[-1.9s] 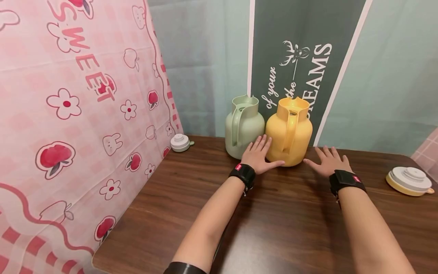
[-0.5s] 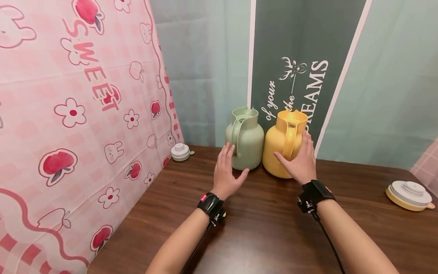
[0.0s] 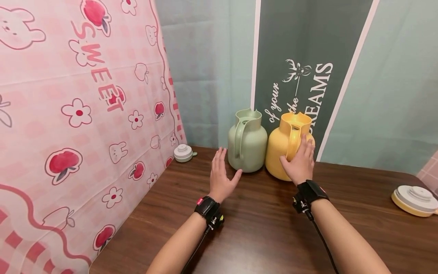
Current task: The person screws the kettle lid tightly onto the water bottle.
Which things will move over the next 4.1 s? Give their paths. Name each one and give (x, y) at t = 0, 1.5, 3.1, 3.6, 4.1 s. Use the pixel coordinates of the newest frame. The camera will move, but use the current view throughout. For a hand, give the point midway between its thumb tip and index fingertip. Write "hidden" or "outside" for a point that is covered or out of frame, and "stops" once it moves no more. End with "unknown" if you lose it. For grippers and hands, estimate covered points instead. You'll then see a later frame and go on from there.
yellow thermos kettle: (289, 148) (283, 165) (269, 211) (269, 219) (271, 221)
left hand: (238, 160) (239, 166) (245, 175) (253, 192) (260, 203)
right hand: (300, 145) (304, 165) (306, 231) (314, 224) (328, 210)

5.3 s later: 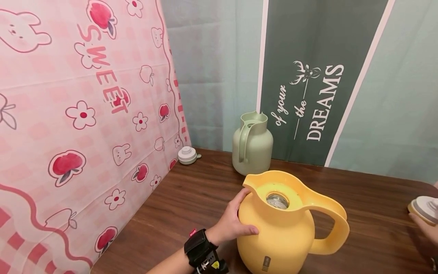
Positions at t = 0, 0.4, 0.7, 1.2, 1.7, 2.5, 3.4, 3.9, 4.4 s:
yellow and white kettle lid: hidden hidden (406, 213) (376, 217) (357, 232) (350, 262) (364, 254) (371, 250) (380, 229)

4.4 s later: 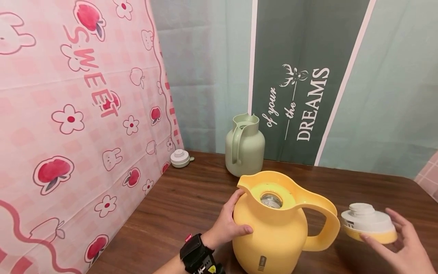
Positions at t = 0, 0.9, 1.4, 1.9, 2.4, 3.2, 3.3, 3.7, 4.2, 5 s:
yellow and white kettle lid: (368, 224) (327, 161) (289, 173) (276, 186) stops
right hand: (385, 222) (337, 154) (286, 163) (266, 179) (263, 183) (260, 184) (261, 184) (263, 188) (272, 193) (272, 194)

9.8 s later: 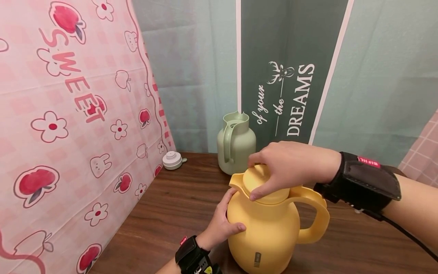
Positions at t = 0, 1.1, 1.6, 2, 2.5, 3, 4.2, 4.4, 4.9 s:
right hand: (257, 189) (260, 186) (261, 184) (264, 189) (262, 188) (260, 188) (265, 180) (268, 186) (265, 189)

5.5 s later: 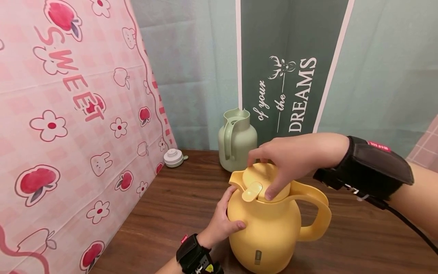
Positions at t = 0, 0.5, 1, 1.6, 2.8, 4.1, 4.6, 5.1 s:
right hand: (263, 187) (265, 187) (265, 183) (270, 189) (264, 182) (258, 177) (263, 189) (262, 189)

